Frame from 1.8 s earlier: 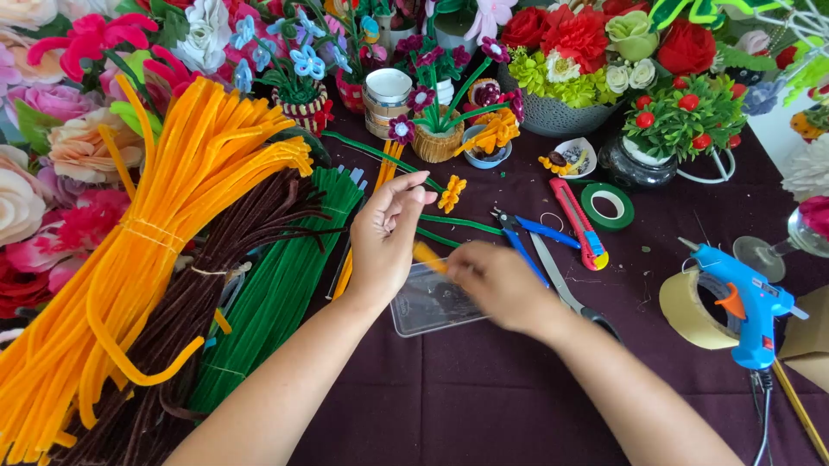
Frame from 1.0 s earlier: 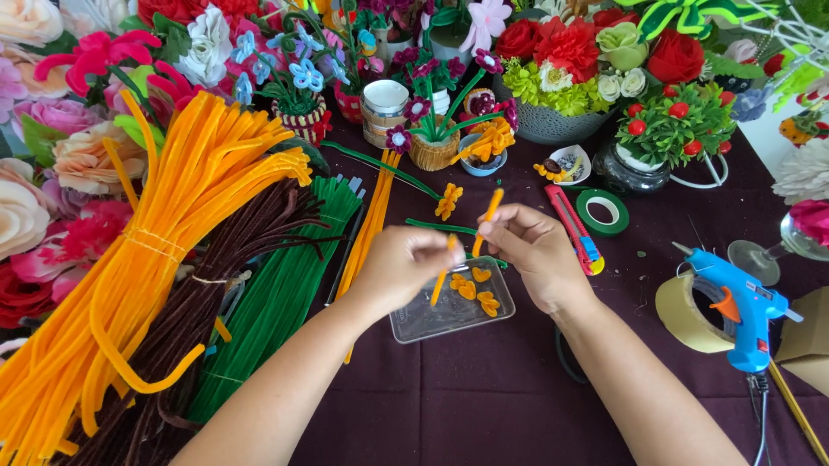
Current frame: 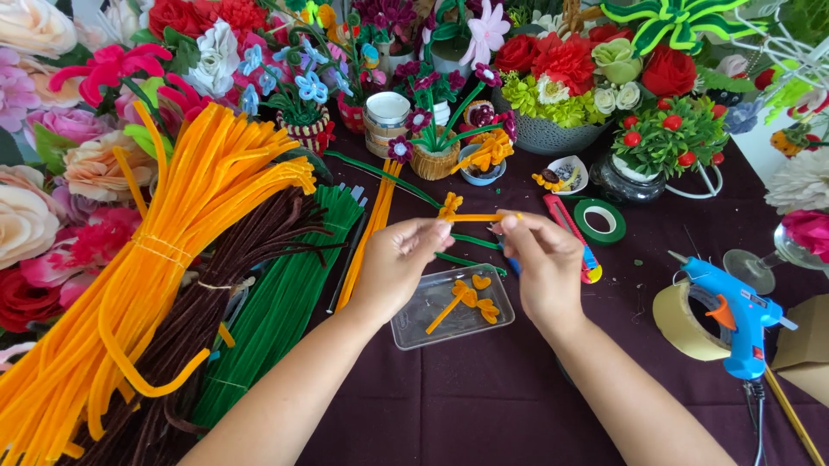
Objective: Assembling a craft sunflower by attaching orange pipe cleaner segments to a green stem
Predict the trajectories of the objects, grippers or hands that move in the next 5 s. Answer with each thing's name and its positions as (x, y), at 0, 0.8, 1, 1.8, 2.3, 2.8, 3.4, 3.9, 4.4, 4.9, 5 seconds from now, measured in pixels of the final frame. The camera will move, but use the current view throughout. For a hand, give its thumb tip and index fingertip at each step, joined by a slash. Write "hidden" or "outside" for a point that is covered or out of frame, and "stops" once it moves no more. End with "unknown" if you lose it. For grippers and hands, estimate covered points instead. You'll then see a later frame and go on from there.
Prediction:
short orange pipe cleaner segment: (477, 217) (459, 246) (462, 237) (459, 243) (454, 242) (462, 233) (459, 239) (468, 235) (467, 233) (474, 239) (475, 240)
left hand: (450, 231)/(457, 228) (460, 246)/(462, 227) (458, 242)/(461, 226) (454, 236)/(458, 229) (450, 235)/(454, 227) (463, 246)/(464, 238) (449, 237)/(454, 234) (468, 247)/(472, 243) (463, 243)/(465, 234) (458, 242)/(442, 216) (458, 241)/(441, 216)
right hand: (505, 217)/(498, 221) (459, 257)/(455, 257) (459, 250)/(456, 255) (454, 252)/(450, 261) (452, 254)/(448, 261) (452, 251)/(453, 246) (463, 245)/(462, 241) (484, 233)/(479, 231) (474, 239)/(462, 241) (464, 249)/(464, 251) (462, 250)/(462, 251)

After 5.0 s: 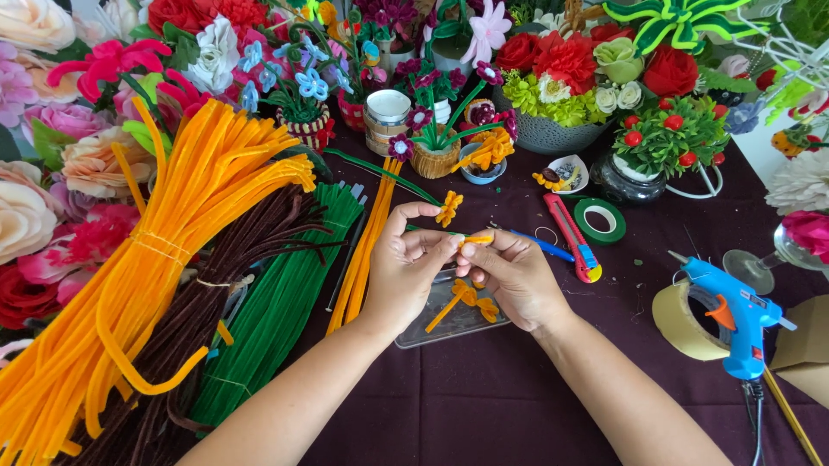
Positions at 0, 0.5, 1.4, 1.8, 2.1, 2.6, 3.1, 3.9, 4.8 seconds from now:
short orange pipe cleaner segment: (477, 239) (479, 243) (475, 236) (465, 247) (463, 248) (462, 245) (461, 247) (460, 284) (464, 275)
left hand: (459, 240)/(442, 215) (464, 241)/(444, 208) (459, 239)/(423, 199) (460, 246)/(425, 205) (457, 244)/(423, 205) (454, 244)/(421, 208) (453, 245)/(424, 207) (457, 278)/(446, 233) (458, 272)/(448, 226)
right hand: (464, 249)/(463, 250) (462, 253)/(465, 248) (469, 241)/(459, 245) (476, 233)/(477, 239) (471, 236)/(476, 238) (481, 234)/(484, 240) (483, 238)/(488, 248) (473, 290)/(463, 294) (473, 280)/(473, 276)

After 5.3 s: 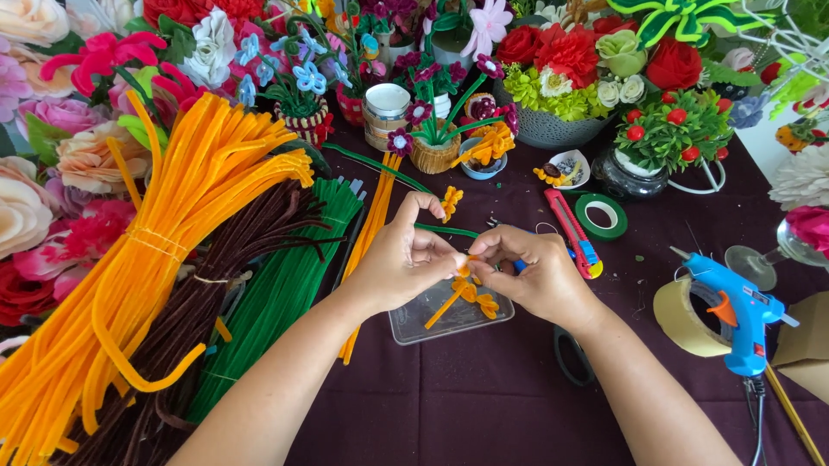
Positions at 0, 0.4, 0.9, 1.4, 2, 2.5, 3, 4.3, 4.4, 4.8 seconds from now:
short orange pipe cleaner segment: (465, 267) (463, 260) (462, 250) (459, 243) (460, 242) (461, 238) (465, 233) (463, 246) stops
left hand: (453, 264)/(445, 217) (457, 252)/(444, 216) (458, 241)/(428, 202) (453, 237)/(425, 207) (455, 240)/(419, 204) (457, 236)/(416, 206) (455, 232)/(417, 199) (458, 241)/(436, 202) (458, 242)/(438, 205) (464, 244)/(436, 203)
right hand: (476, 265)/(472, 255) (472, 254)/(471, 252) (471, 251)/(470, 252) (467, 239)/(463, 240) (470, 239)/(468, 246) (469, 238)/(467, 243) (458, 241)/(456, 239) (471, 243)/(467, 237) (470, 245)/(468, 241) (472, 239)/(474, 239)

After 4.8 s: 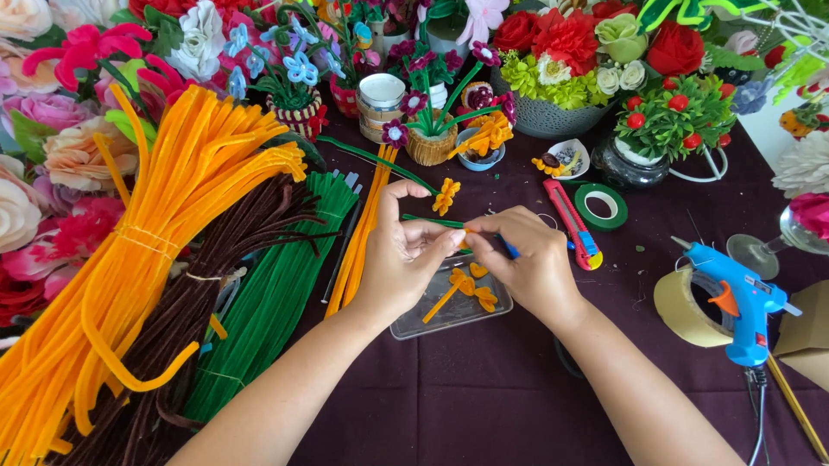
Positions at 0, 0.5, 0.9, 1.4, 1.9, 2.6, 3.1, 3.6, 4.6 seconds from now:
short orange pipe cleaner segment: (464, 241) (470, 307) stops
short orange pipe cleaner segment: (440, 304) (440, 304) (436, 291) (439, 229) (433, 225) (449, 255) (458, 225) (456, 231) (451, 226)
left hand: (460, 238)/(431, 196) (449, 221)/(424, 191) (428, 207)/(416, 187) (442, 215)/(444, 203) (420, 198)/(423, 194) (452, 222)/(453, 219) (458, 225)/(463, 214) stops
right hand: (468, 232)/(470, 232) (474, 284)/(468, 287) (450, 285)/(450, 285) (458, 244)/(453, 248) (456, 241)/(446, 251) (451, 258)/(444, 256) (460, 237)/(461, 246) (454, 239)/(454, 244) (449, 243)/(449, 243)

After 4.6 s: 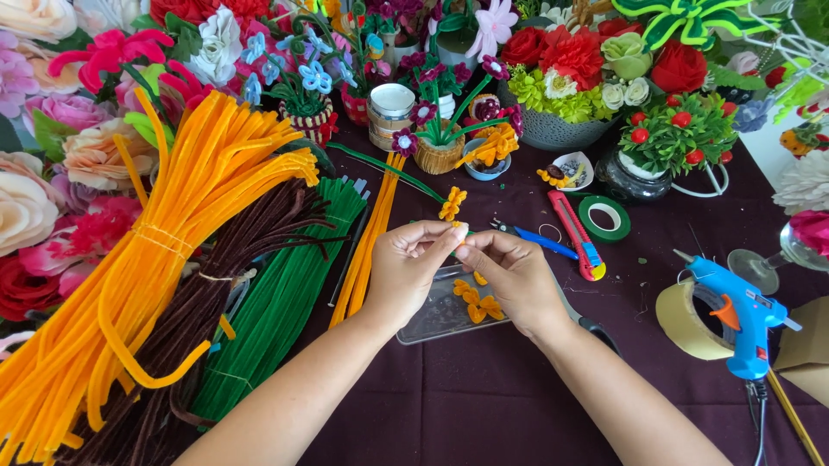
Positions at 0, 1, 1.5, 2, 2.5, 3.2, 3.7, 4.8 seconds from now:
short orange pipe cleaner segment: (460, 233) (470, 244) (472, 229) (473, 229) (476, 234) (486, 246) (478, 235) (468, 243)
left hand: (464, 230)/(469, 226) (467, 248)/(472, 242) (474, 251)/(472, 232) (467, 240)/(471, 230) (463, 237)/(455, 204) (472, 245)/(458, 209) (464, 238)/(442, 196) (470, 240)/(474, 230)
right hand: (457, 249)/(457, 249) (466, 238)/(465, 235) (489, 232)/(485, 231) (477, 239)/(470, 235) (463, 244)/(456, 242) (462, 257)/(464, 247) (462, 241)/(462, 243) (476, 232)/(475, 229)

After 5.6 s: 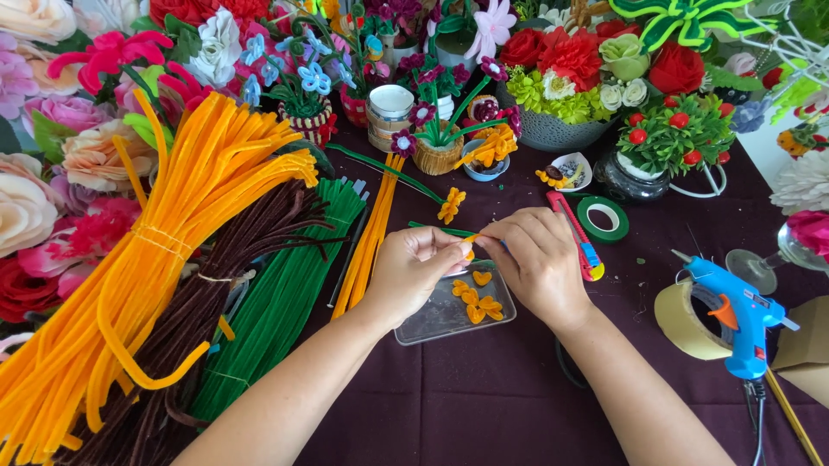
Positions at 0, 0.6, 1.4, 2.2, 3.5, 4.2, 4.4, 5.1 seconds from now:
short orange pipe cleaner segment: (469, 246) (473, 244) (463, 269) (468, 240) (474, 247) (468, 247) stops
left hand: (467, 252)/(472, 244) (462, 245)/(467, 244) (458, 263)/(465, 261) (462, 241)/(471, 230) (471, 245)/(482, 237) (463, 241)/(474, 239) (456, 233)/(465, 234) (463, 239)/(473, 238)
right hand: (483, 232)/(485, 235) (493, 241)/(475, 237) (477, 275)/(466, 274) (486, 237)/(477, 239) (476, 243)/(477, 245) (475, 239)/(469, 243) (469, 244)/(472, 228) (472, 236)/(469, 233)

